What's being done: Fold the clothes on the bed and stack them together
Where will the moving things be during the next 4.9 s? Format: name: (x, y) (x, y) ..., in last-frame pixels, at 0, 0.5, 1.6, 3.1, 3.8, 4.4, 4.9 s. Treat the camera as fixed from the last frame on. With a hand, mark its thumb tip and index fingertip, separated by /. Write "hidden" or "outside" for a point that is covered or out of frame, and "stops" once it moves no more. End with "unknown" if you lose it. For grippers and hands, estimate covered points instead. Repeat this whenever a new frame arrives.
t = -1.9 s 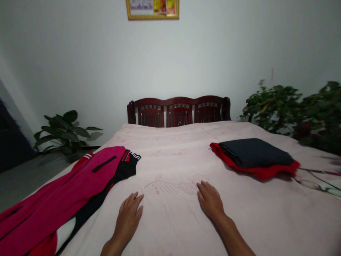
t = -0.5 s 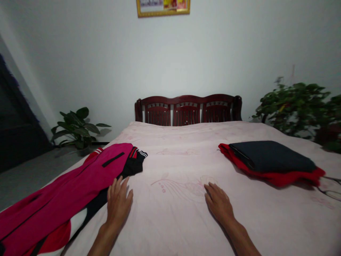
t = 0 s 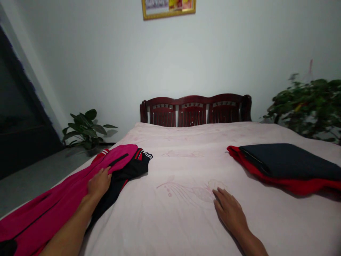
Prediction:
magenta jacket with black sleeves: (64, 201) (66, 192) (168, 211) (183, 189) (186, 179) (185, 180) (181, 180)
left hand: (109, 173)/(109, 167) (124, 145)/(129, 147) (132, 198)/(132, 193) (128, 215)/(141, 201) (137, 176)/(139, 178) (135, 176)/(131, 182) (133, 180)/(129, 188)
right hand: (216, 199)/(214, 191) (216, 200)/(213, 191) (192, 178)/(196, 174) unknown

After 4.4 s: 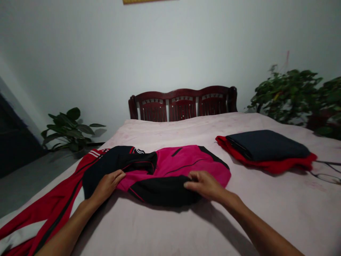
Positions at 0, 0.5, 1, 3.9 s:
magenta jacket with black sleeves: (173, 173) (169, 173) (173, 183) (178, 192)
left hand: (126, 174)/(122, 180) (124, 178)/(120, 186) (118, 191)/(114, 199) (113, 176)/(115, 171)
right hand: (187, 185)/(193, 186) (194, 175)/(196, 177) (212, 215)/(204, 203) (248, 180)/(244, 178)

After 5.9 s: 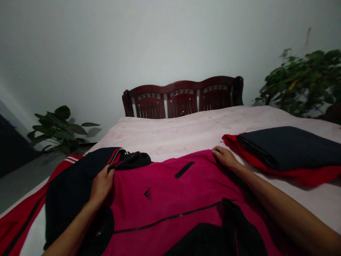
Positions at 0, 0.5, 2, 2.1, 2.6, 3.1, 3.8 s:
magenta jacket with black sleeves: (176, 212) (177, 209) (172, 202) (174, 201) stops
left hand: (113, 168)/(116, 169) (139, 168)/(138, 158) (138, 194)/(141, 182) (138, 194)/(141, 179) (130, 178)/(131, 167) (129, 160)/(129, 161) (125, 165)/(126, 162)
right hand: (214, 150)/(212, 152) (207, 153)/(206, 146) unknown

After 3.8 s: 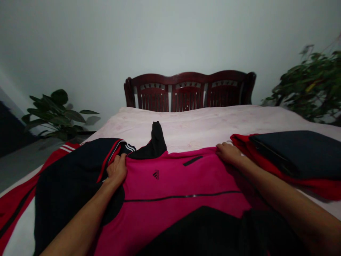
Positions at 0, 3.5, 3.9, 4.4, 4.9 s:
magenta jacket with black sleeves: (178, 201) outside (181, 211) (185, 221) (175, 210)
left hand: (126, 159)/(126, 155) outside/(114, 241) (115, 246)/(118, 223) (104, 227)/(109, 215) (97, 228)/(100, 219)
right hand: (217, 149)/(220, 147) outside/(308, 191) outside/(277, 234) outside (251, 211)/(256, 210)

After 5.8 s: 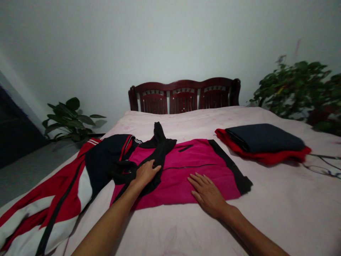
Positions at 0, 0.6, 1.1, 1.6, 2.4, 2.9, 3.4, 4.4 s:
left hand: (159, 167)/(155, 161) (157, 168)/(155, 163) (147, 159)/(146, 155) (172, 167)/(174, 164) (132, 201)/(150, 189) (132, 200)/(146, 192) (130, 203)/(139, 199) (170, 183)/(173, 176)
right hand: (192, 192)/(186, 179) (194, 188)/(190, 175) (206, 179)/(205, 170) (208, 179)/(204, 173) (185, 168)/(182, 166) (235, 171)/(232, 173) (232, 154)/(232, 158) (237, 166)/(239, 167)

